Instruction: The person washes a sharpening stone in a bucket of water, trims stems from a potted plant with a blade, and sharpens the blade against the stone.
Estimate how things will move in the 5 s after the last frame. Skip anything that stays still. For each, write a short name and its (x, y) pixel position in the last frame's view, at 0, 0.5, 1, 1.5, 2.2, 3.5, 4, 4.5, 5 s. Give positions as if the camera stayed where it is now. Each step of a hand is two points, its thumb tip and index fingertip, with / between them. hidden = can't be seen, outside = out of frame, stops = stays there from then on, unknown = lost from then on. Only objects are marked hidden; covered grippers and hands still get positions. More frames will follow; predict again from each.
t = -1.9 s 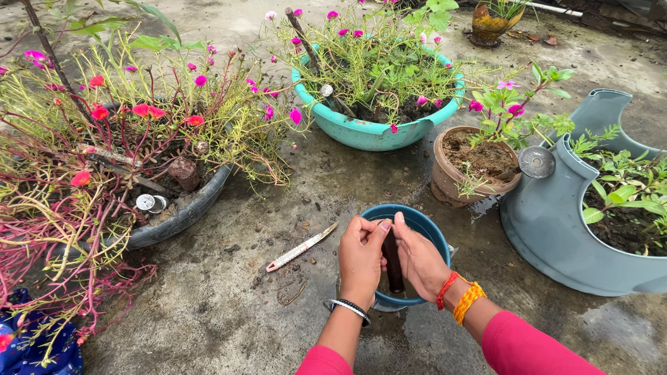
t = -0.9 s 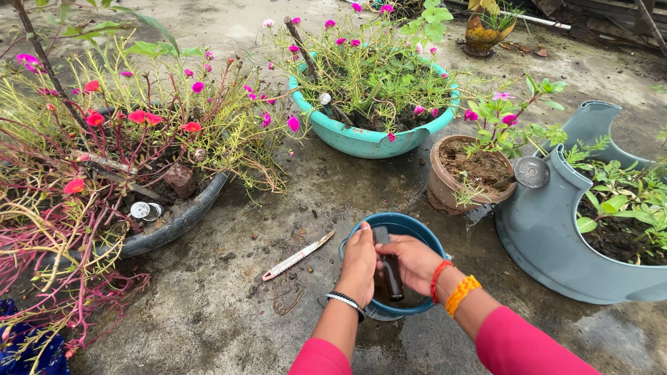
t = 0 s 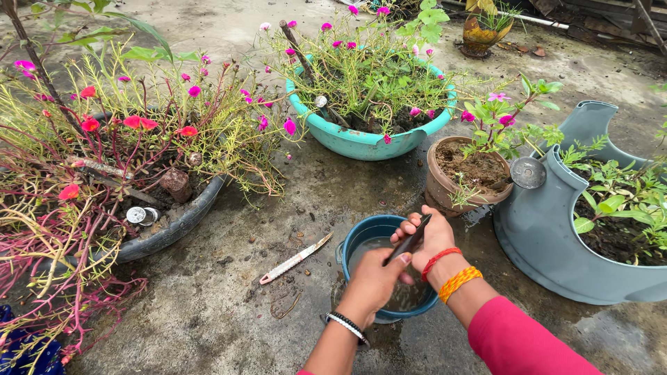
dark sharpening stone: (409, 242) (370, 254) (386, 272) (367, 245) (385, 235) (379, 241) (382, 256) (371, 250) (387, 262)
left hand: (408, 255)/(410, 268) (365, 253)/(357, 245) (378, 253)/(377, 241) (348, 216)/(350, 217) (331, 203)/(355, 210) (363, 212)/(375, 226) (385, 232)/(387, 231) (375, 252)/(371, 249) (386, 244)/(386, 249)
right hand: (424, 204)/(419, 223) (396, 245)/(392, 248) (385, 218)/(378, 236) (375, 256)/(377, 257) (385, 251)/(390, 238) (381, 257)/(375, 243) (385, 238)/(380, 258) (400, 229)/(394, 234) (387, 244)/(383, 241)

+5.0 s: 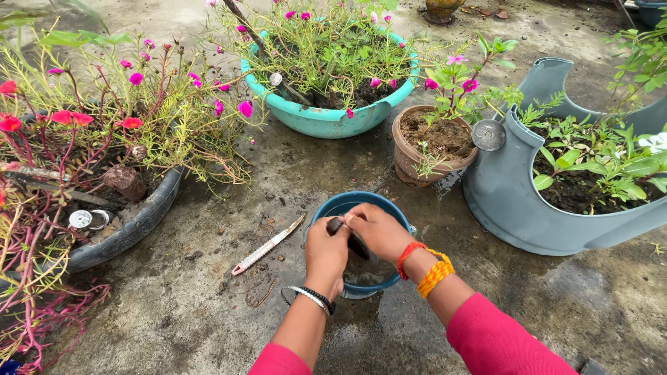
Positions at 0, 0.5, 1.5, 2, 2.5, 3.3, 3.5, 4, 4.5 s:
dark sharpening stone: (351, 240) (342, 233) (334, 234) (336, 236) (341, 237) (334, 235) (333, 232) (330, 225) (337, 233)
left hand: (350, 221)/(350, 227) (314, 220)/(320, 214) (316, 228)/(319, 216) (324, 227)/(327, 220) (332, 223)/(329, 222) (341, 234)/(339, 222) (344, 235)/(353, 216) (336, 222)/(334, 212) (329, 217)/(338, 215)
right hand: (349, 221)/(347, 219) (358, 227)/(346, 228) (343, 237)/(345, 249) (350, 229)/(340, 238) (352, 227)/(352, 241) (364, 200)/(356, 204) (346, 215)/(331, 219) (346, 226)/(343, 223) (339, 214)/(340, 229)

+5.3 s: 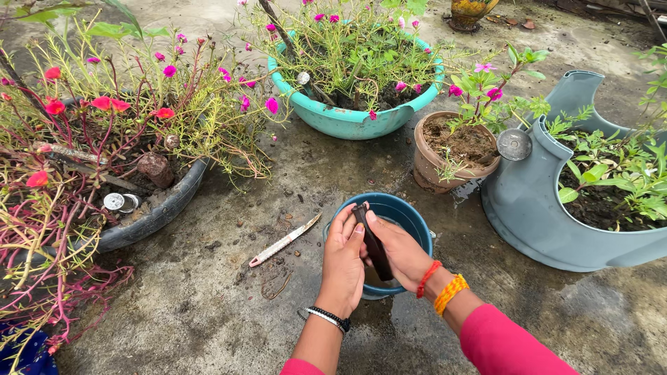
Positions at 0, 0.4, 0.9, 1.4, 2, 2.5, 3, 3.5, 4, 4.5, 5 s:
dark sharpening stone: (373, 244) (375, 238) (368, 239) (376, 252) (365, 247) (376, 213) (371, 252) (364, 252) (368, 260) (366, 248) (365, 232)
left hand: (361, 224)/(357, 204) (360, 226)/(359, 206) (353, 228)/(347, 204) (352, 228)/(350, 207) (346, 209)/(369, 218) (347, 216)/(365, 212) (361, 216)/(377, 212) (350, 205)/(360, 216) (365, 215)/(373, 214) (370, 220)/(373, 223) (376, 231)/(377, 217)
right hand: (370, 209)/(363, 239) (368, 211)/(365, 234) (359, 220)/(350, 221) (367, 219)/(369, 242) (360, 215)/(364, 239) (368, 207)/(364, 209) (364, 195)/(355, 204) (392, 215)/(377, 223) (368, 198)/(358, 202) (370, 212)/(365, 212) (365, 207)/(363, 220)

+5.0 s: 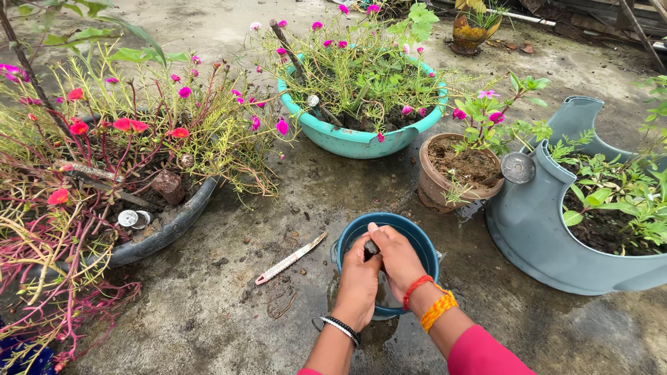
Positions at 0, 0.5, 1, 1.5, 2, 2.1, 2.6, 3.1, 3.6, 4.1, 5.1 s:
left hand: (383, 251)/(385, 237) (374, 247)/(375, 243) (368, 259)/(370, 250) (371, 237)/(376, 239) (366, 236)/(374, 231) (368, 235)/(370, 230) (359, 233)/(372, 232) (361, 231)/(359, 233) (362, 229)/(378, 227) (365, 233)/(369, 228) (371, 236)/(367, 233)
right hand: (373, 226)/(370, 240) (376, 230)/(370, 238) (378, 229)/(369, 227) (377, 257)/(376, 242) (385, 230)/(384, 273) (379, 235)/(378, 274) (373, 242)/(364, 252) (368, 266)/(366, 236) (377, 239)/(364, 256) (381, 227)/(376, 245) (378, 237)/(374, 229)

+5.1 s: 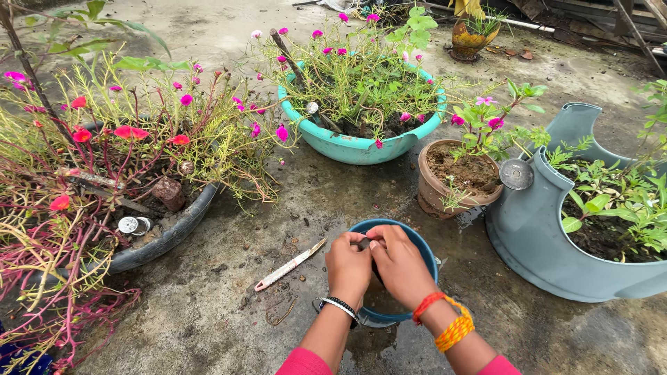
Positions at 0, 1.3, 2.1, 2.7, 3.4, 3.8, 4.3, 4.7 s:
dark sharpening stone: (371, 260) (376, 255) (367, 246) (354, 251) (353, 243) (358, 251) (362, 259) (367, 262)
left hand: (368, 243)/(363, 241) (371, 235)/(371, 224) (351, 235)/(369, 234) (329, 236)/(344, 230) (363, 243)/(359, 233) (363, 262)/(366, 255) (364, 266)/(368, 254) (363, 253)/(375, 253)
right hand: (374, 245)/(370, 237) (368, 261)/(360, 242) (363, 262)/(361, 238) (356, 267)/(353, 251) (385, 245)/(379, 248) (376, 237)/(369, 234) (390, 257)/(386, 258) (372, 249)/(358, 253)

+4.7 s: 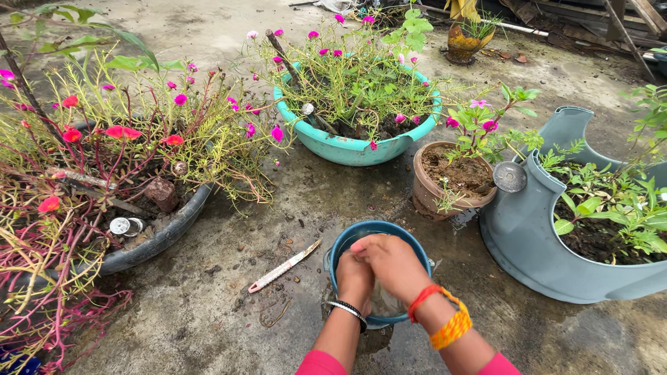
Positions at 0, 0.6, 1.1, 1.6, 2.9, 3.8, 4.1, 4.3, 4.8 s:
dark sharpening stone: (364, 261) (376, 267) (362, 229) (375, 245) (365, 248) (361, 274) (360, 283) (362, 247) (371, 264)
left hand: (360, 252)/(372, 253) (357, 200)/(360, 229) (322, 215)/(350, 220) (355, 190)/(362, 221) (343, 222)/(354, 230) (370, 244)/(368, 237) (350, 229)/(361, 236) (348, 224)/(359, 228) (363, 199)/(349, 233)
right hand: (369, 248)/(355, 252) (366, 271)/(367, 258) (370, 268)/(379, 240) (365, 276)/(375, 273) (381, 232)/(383, 246) (356, 236)/(347, 246) (363, 241)/(367, 230) (364, 263)/(372, 248) (360, 283)/(384, 291)

